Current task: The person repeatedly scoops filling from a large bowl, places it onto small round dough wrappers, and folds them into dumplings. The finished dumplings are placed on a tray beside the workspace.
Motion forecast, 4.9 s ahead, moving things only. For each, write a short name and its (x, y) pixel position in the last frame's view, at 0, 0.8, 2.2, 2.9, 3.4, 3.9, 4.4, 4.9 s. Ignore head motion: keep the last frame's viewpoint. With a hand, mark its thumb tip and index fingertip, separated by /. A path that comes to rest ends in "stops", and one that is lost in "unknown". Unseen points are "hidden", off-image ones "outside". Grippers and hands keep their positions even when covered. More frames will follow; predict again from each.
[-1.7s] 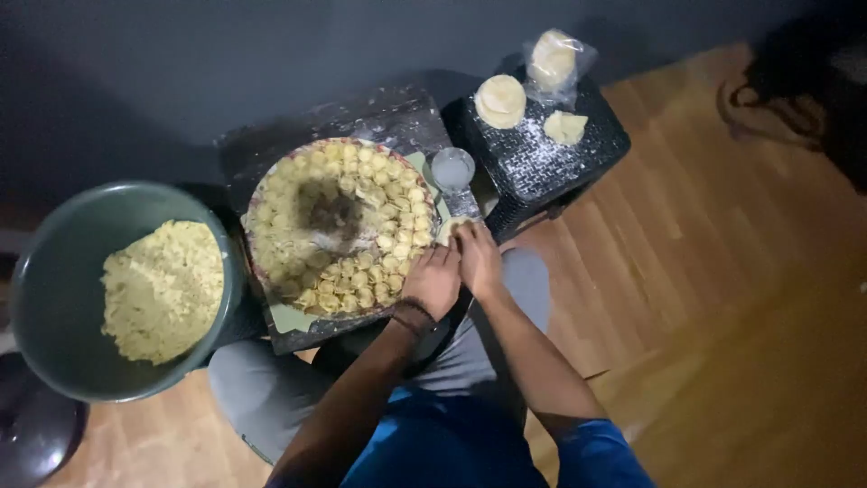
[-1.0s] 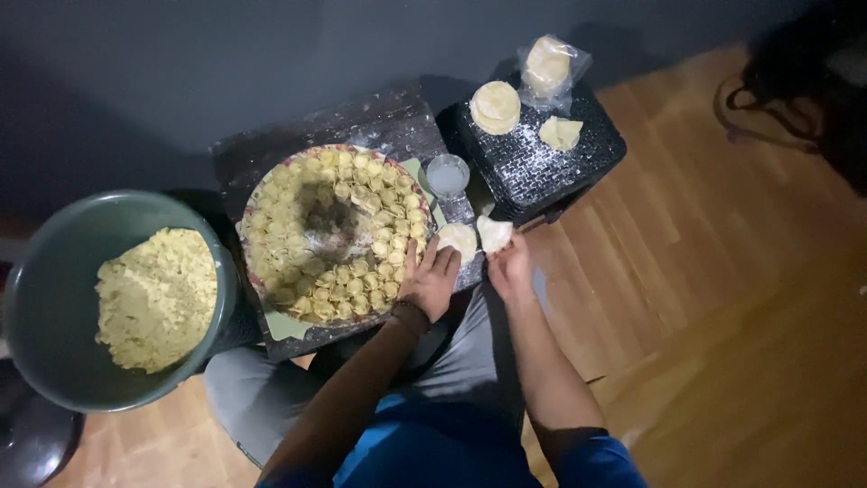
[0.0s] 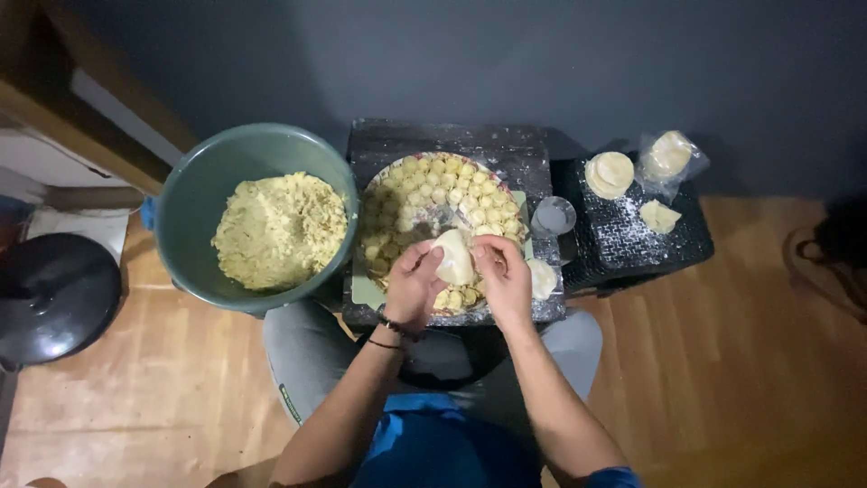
round dough wrapper: (454, 258) (460, 242) (464, 248) (462, 264) (487, 279) (477, 270) (463, 257) (447, 252)
round dough wrapper: hidden hidden hidden hidden (546, 267) (531, 293) (537, 279) (537, 279)
left hand: (443, 247)/(440, 245) (460, 263)/(451, 225) (450, 270)/(446, 227) (458, 263)/(455, 240) (483, 268)/(486, 244) (530, 243)/(546, 243) (451, 219)/(487, 218) (441, 220)/(458, 220)
right hand: (481, 247)/(480, 237) (471, 268)/(467, 255) (475, 268)/(472, 265) (476, 266)/(480, 259) (586, 253)/(587, 252) (549, 273)/(543, 264) (468, 299)/(464, 263) (468, 291)/(461, 264)

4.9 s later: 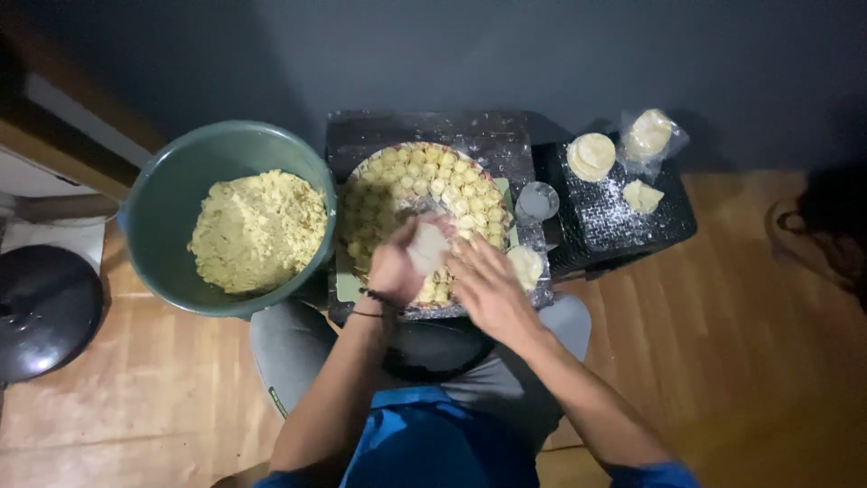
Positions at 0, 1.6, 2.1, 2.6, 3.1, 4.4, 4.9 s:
round dough wrapper: (428, 247) (428, 245) (430, 251) (282, 218) (194, 226) (192, 223) (229, 217)
left hand: (419, 215)/(438, 214) (426, 228)/(438, 215) (435, 207)/(451, 205) (250, 197)/(267, 203) (149, 210)/(171, 202) (162, 209)/(176, 199) (201, 202)/(213, 187)
right hand: (451, 285)/(442, 259) outside/(815, 357) (433, 277)/(429, 236) (292, 221)/(277, 200) (256, 222)/(247, 202) (234, 167)/(243, 195) (306, 192)/(303, 197)

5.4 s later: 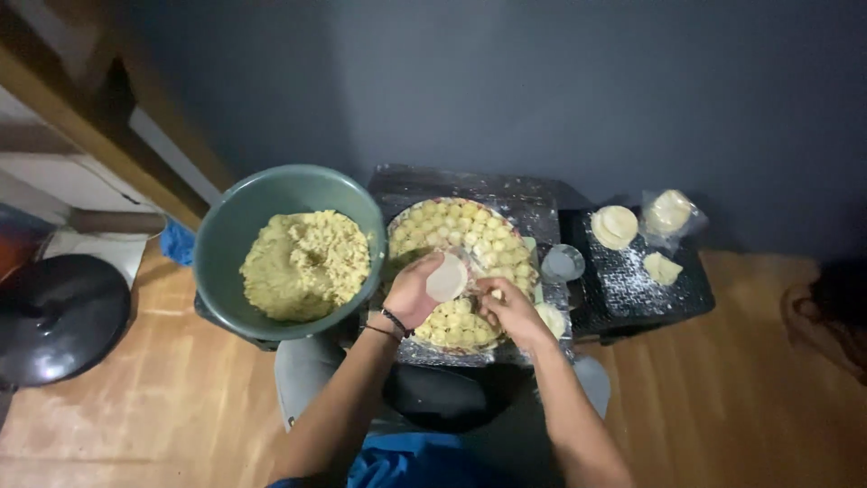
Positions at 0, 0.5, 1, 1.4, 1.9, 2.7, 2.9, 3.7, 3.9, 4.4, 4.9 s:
round dough wrapper: (446, 278) (444, 303) (436, 297) (429, 292) (426, 292) (425, 293) (427, 290) (450, 270) (444, 266) (457, 265) (461, 272)
small lump of yellow filling: (496, 294) (493, 301) (489, 298) (480, 290) (480, 296) (480, 306) (488, 297) (505, 283) (487, 296) (470, 270) hidden
left hand: (445, 255)/(449, 252) (446, 284)/(444, 286) (439, 281)/(438, 282) (425, 272)/(425, 276) (423, 276)/(425, 276) (423, 277)/(423, 278) (426, 276)/(429, 274) (453, 287)/(450, 249) (437, 247)/(446, 250) (468, 254)/(472, 253) (476, 266)/(477, 258)
right hand: (483, 298)/(476, 289) (482, 303)/(478, 290) (476, 295)/(473, 287) (470, 291)/(469, 281) (470, 294)/(457, 295) (470, 294)/(459, 291) (489, 279)/(482, 282) (492, 289)/(492, 264) (487, 281)/(481, 291) (459, 276)/(471, 268) (482, 276)/(485, 262)

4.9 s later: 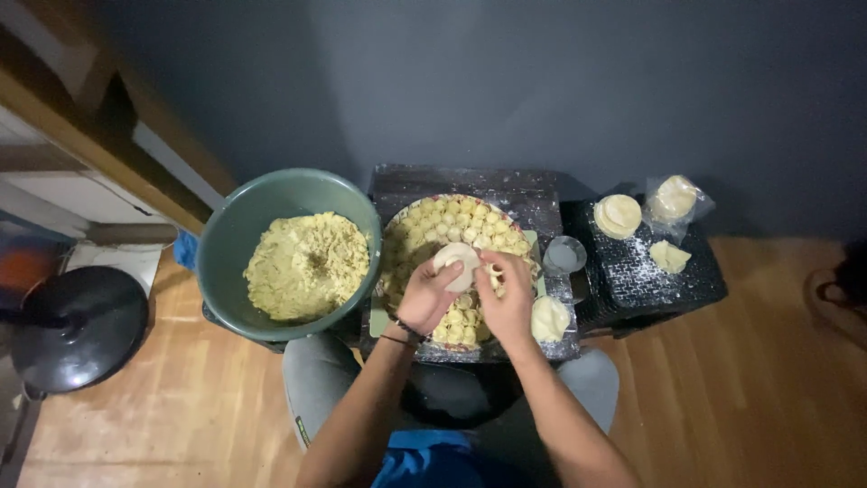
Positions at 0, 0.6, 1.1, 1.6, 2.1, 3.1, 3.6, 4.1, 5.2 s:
round dough wrapper: (457, 266) (456, 277) (449, 271) (448, 276) (454, 285) stops
left hand: (470, 259)/(473, 251) (474, 270)/(464, 261) (463, 261)/(455, 253) (463, 258)/(446, 261) (467, 273)/(452, 274) (471, 277)/(459, 269) (463, 282)/(454, 272) (466, 276)/(460, 261) (471, 284)/(468, 268)
right hand: (479, 269)/(480, 254) (476, 275)/(475, 266) (464, 270)/(472, 257) (466, 266)/(470, 261) (471, 279)/(471, 278) (468, 269)/(471, 271) (467, 285)/(467, 278) (471, 290)/(480, 275) (477, 292)/(471, 278)

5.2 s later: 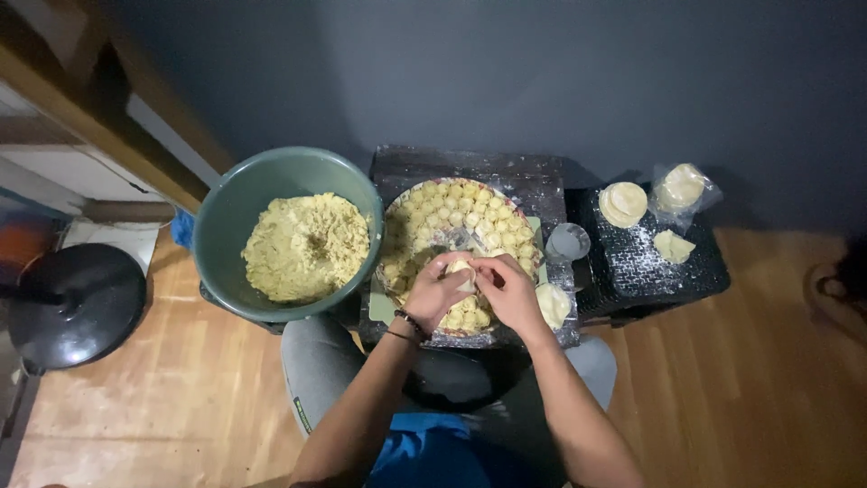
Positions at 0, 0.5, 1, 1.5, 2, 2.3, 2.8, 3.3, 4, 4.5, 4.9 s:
round dough wrapper: (461, 274) (461, 272) (463, 258) (467, 260) (472, 263) (472, 259) (475, 266) (471, 276) (472, 273) (482, 274) (472, 268)
left hand: (474, 270)/(470, 254) (469, 273)/(469, 253) (475, 265)/(471, 244) (479, 272)/(470, 244) (472, 274)/(468, 245) (474, 272)/(466, 241) (480, 282)/(468, 254) (503, 279)/(500, 264) (513, 281)/(498, 273) (507, 262)/(496, 263) (502, 261)/(485, 263)
right hand: (480, 279)/(474, 265) (475, 279)/(471, 264) (483, 262)/(481, 256) (486, 268)/(484, 258) (488, 271)/(485, 255) (486, 270)/(490, 258) (491, 277)/(492, 266) (489, 277)/(483, 266) (494, 278)/(485, 253) (477, 270)/(484, 258) (477, 269)/(482, 251)

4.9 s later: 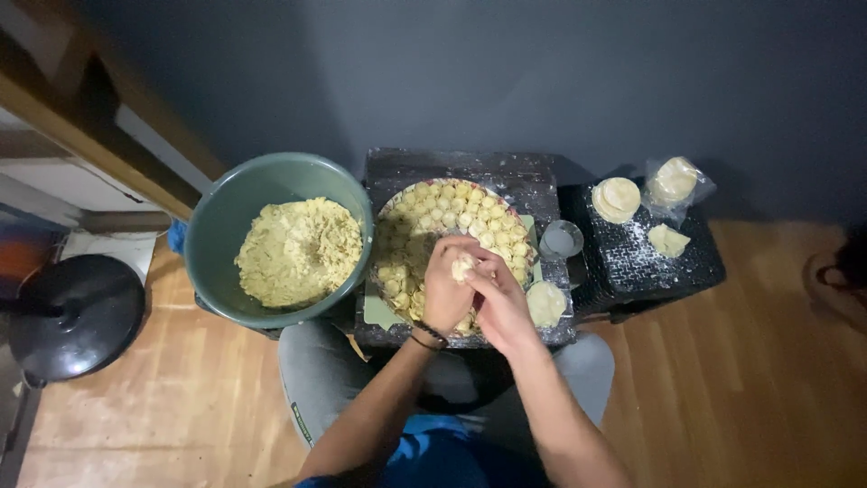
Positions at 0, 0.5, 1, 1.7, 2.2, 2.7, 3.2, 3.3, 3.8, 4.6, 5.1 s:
round dough wrapper: (462, 267) (451, 256) (467, 268) (434, 243) (449, 252) (444, 249) (464, 250) (466, 254) (490, 306) (454, 274) (457, 277)
left hand: (492, 259)/(475, 261) (482, 249)/(465, 252) (502, 266)/(479, 260) (461, 241)/(428, 233) (479, 245)/(460, 256) (478, 240)/(463, 253) (492, 247)/(483, 236) (498, 251)/(486, 244) (505, 319)/(495, 289) (456, 294)/(453, 265) (448, 296)/(451, 269)
right hand: (466, 267)/(472, 250) (477, 265)/(473, 268) (480, 259)/(465, 255) (527, 279)/(513, 252) unknown

